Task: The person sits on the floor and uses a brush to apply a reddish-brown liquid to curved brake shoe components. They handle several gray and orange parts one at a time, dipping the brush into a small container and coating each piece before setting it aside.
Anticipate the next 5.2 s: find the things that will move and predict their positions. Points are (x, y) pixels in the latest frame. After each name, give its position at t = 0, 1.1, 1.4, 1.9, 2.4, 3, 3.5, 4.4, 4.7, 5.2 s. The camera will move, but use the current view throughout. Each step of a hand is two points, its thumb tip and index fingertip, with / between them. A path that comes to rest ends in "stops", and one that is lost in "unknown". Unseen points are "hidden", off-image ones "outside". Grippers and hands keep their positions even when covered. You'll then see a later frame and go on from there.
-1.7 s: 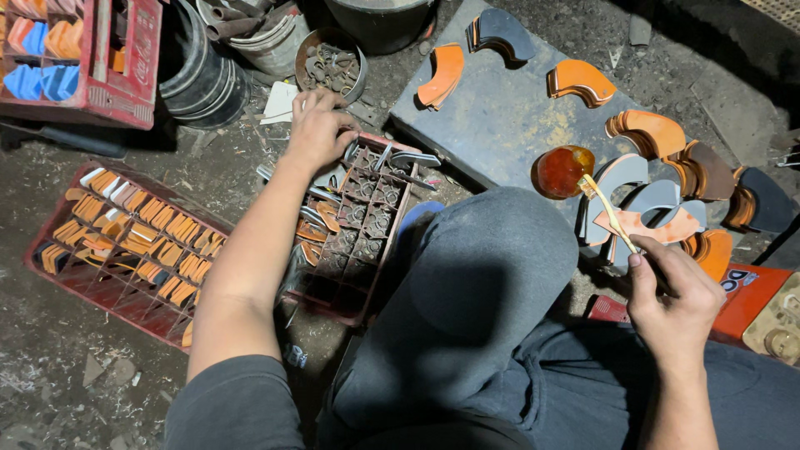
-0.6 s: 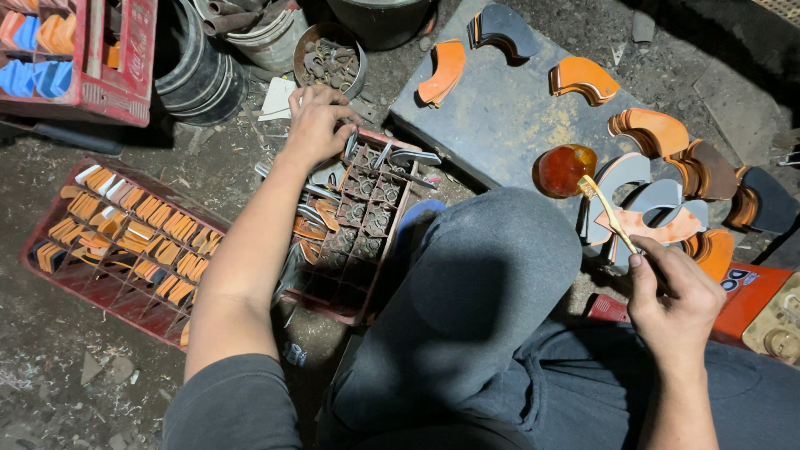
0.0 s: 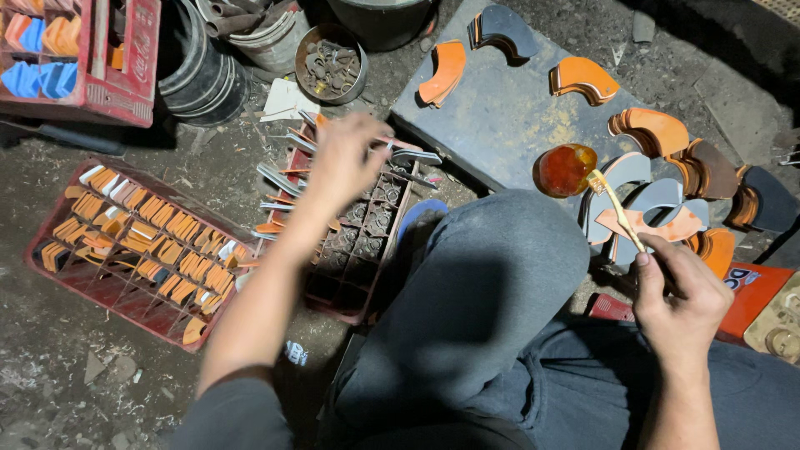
yellow and orange toothbrush: (622, 219) outside outside outside (739, 212) outside (606, 190) (711, 188) (636, 190) (657, 180)
pale orange curved piece: (652, 230) (652, 230) (678, 234) (699, 232) (645, 170) (663, 220) (561, 173) (535, 158) (552, 182) (549, 180)
left hand: (385, 153)/(387, 135) (584, 177)/(580, 152) (630, 244)/(648, 223) (663, 245)/(666, 226) (626, 191)/(655, 163) (595, 214)/(647, 187) (514, 183)/(551, 188) (484, 171)/(523, 169) (511, 192)/(547, 193) (502, 193)/(542, 192)
right hand: (647, 255)/(647, 243) outside outside outside (716, 233)/(685, 246) (754, 215)/(734, 237) (611, 211)/(618, 211) (709, 235)/(721, 221) (637, 214)/(647, 200) (652, 212)/(664, 194)

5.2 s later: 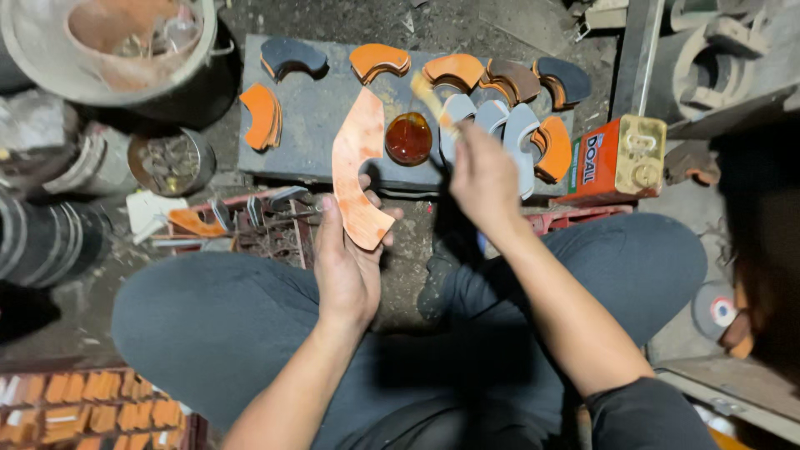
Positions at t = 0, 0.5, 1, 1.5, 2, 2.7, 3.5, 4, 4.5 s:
yellow and orange toothbrush: (446, 120) (446, 115) (444, 130) (487, 126) (450, 143) (412, 180) (411, 177) (403, 179) (431, 158)
right hand: (459, 145)/(458, 127) (463, 144)/(463, 123) (458, 152)/(455, 140) (507, 147)/(498, 137) (468, 162)/(464, 150) (441, 199)/(432, 181) (440, 196)/(430, 181) (433, 198)/(427, 181) (446, 184)/(440, 167)

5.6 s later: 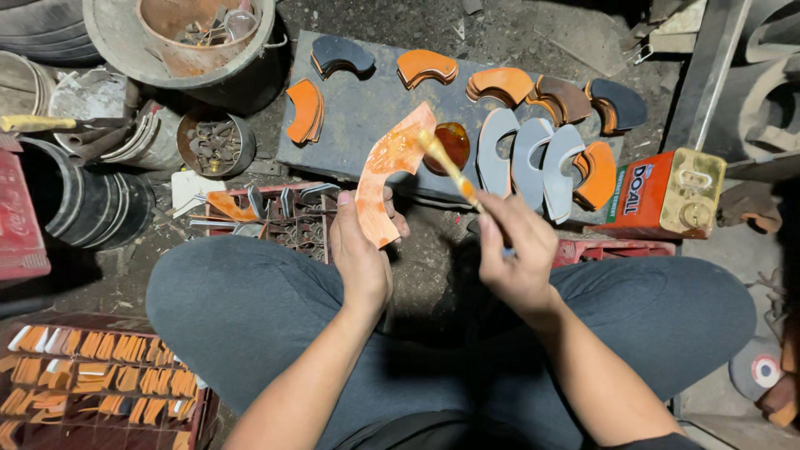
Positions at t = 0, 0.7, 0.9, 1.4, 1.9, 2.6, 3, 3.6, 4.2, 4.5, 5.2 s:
yellow and orange toothbrush: (462, 185) (476, 180) (474, 176) (489, 171) (450, 197) (429, 213) (446, 197) (432, 208) (444, 198) (453, 198) (473, 180)
right hand: (482, 215)/(478, 197) (496, 209)/(492, 191) (502, 204)/(495, 185) (506, 202)/(503, 182) (483, 219)/(478, 198) (461, 238)/(453, 220) (474, 226)/(466, 209) (468, 229)/(458, 212) (476, 222)/(471, 203) (482, 221)/(479, 202) (492, 213)/(491, 191)

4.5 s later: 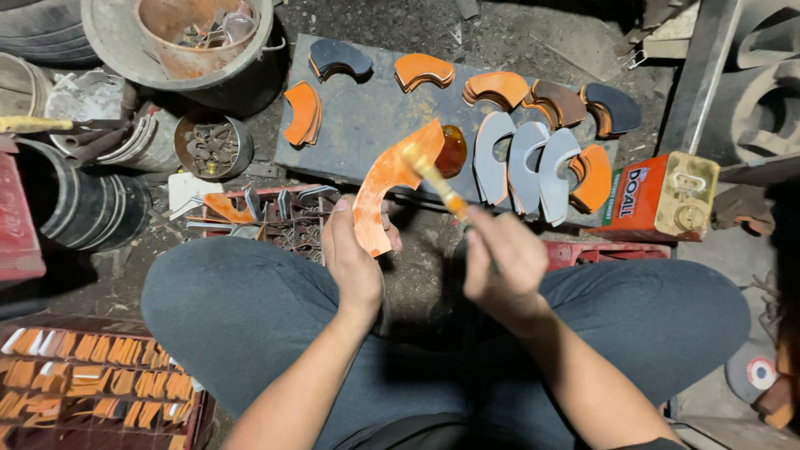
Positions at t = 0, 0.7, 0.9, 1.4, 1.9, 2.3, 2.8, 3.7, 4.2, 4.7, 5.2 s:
yellow and orange toothbrush: (451, 200) (470, 183) (451, 189) (469, 180) (519, 171) (479, 184) (487, 174) (469, 192) (485, 170) (480, 169) (488, 183)
pale orange curved piece: (384, 175) (384, 176) (384, 178) (380, 173) (441, 143) (443, 137) (424, 144) (432, 155) stops
left hand: (338, 204)/(380, 205) (338, 202)/(380, 203) (338, 206)/(378, 207) (331, 202)/(374, 202) (406, 193)/(396, 156) (407, 182)/(401, 147) (395, 187)/(386, 153) (395, 198)/(391, 161) (400, 202)/(399, 166) (393, 202)/(398, 162) (383, 200)/(393, 162)
right hand: (480, 223)/(477, 204) (490, 215)/(488, 193) (475, 220)/(472, 197) (489, 209)/(486, 190) (540, 201)/(543, 181) (505, 212)/(502, 190) (503, 210)/(499, 191) (503, 220)/(494, 199) (500, 206)/(496, 187) (498, 205)/(492, 189) (516, 210)/(512, 192)

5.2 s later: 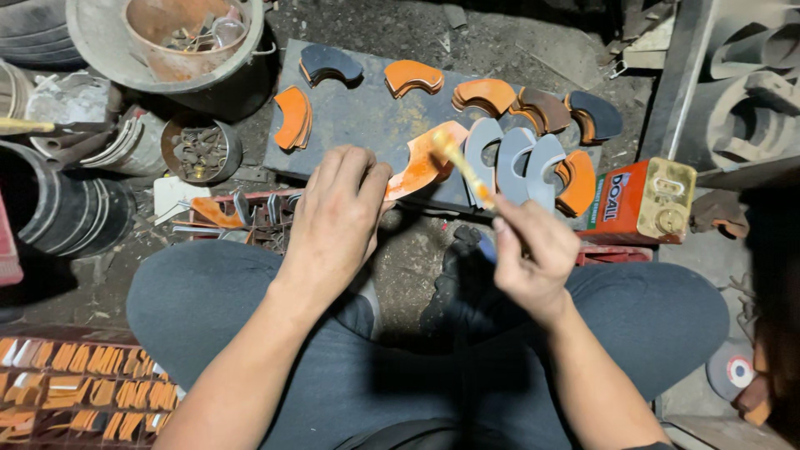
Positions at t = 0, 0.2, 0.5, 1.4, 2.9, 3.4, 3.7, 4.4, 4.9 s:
yellow and orange toothbrush: (478, 188) (469, 178) (466, 183) (466, 186) (494, 169) (445, 207) (444, 209) (452, 204) (463, 188)
pale orange curved piece: (422, 165) (424, 166) (425, 167) (417, 160) (430, 162) (410, 149) (410, 144) (418, 152) (420, 162)
left hand: (374, 204)/(385, 167) (370, 205)/(387, 168) (370, 206)/(389, 170) (382, 201)/(378, 171) (391, 204)/(389, 172) (383, 197)/(374, 162) (381, 193)/(372, 158) (382, 200)/(378, 170) (389, 206)/(388, 174)
right hand: (504, 213)/(500, 196) (486, 211)/(479, 193) (487, 215)/(481, 199) (500, 212)/(492, 197) (519, 200)/(515, 182) (477, 231)/(467, 215) (481, 233)/(469, 215) (489, 229)/(479, 208) (486, 220)/(477, 202)

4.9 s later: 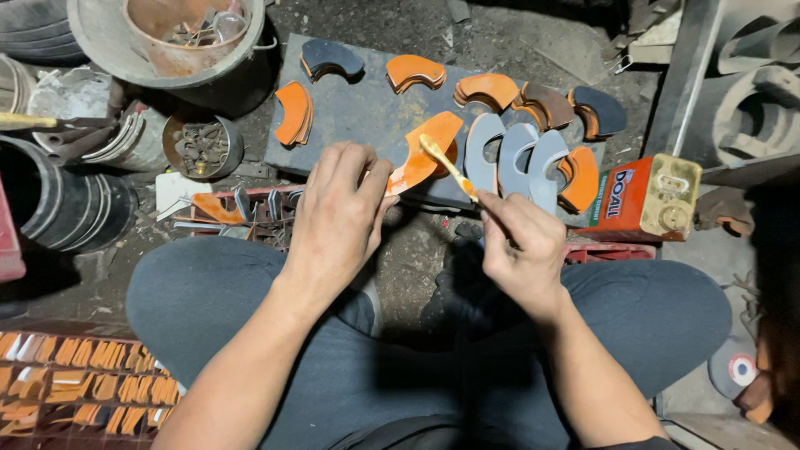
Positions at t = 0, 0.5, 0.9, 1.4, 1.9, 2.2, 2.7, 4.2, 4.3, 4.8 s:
yellow and orange toothbrush: (464, 184) (481, 178) (577, 131) (511, 173) (518, 163) (511, 164) (505, 169) (477, 162) (468, 165) (452, 169)
pale orange curved piece: (420, 157) (422, 157) (439, 112) (420, 178) (460, 209) (452, 216) (439, 184) (412, 166) stops
left hand: (390, 202)/(388, 169) (389, 200)/(387, 168) (412, 190)/(411, 157) (429, 226)/(436, 182) (441, 237)/(455, 195) (424, 221)/(440, 199) (411, 207)/(416, 177) (399, 193)/(389, 132) (397, 202)/(374, 109) (391, 204)/(366, 107)
right hand: (486, 216)/(478, 198) (507, 204)/(503, 186) (577, 159)/(561, 143) (490, 197)/(490, 217) (499, 193)/(497, 207) (495, 196)/(493, 211) (519, 193)/(509, 194) (492, 180)/(504, 181) (479, 179)/(490, 180) (456, 177)/(465, 175)

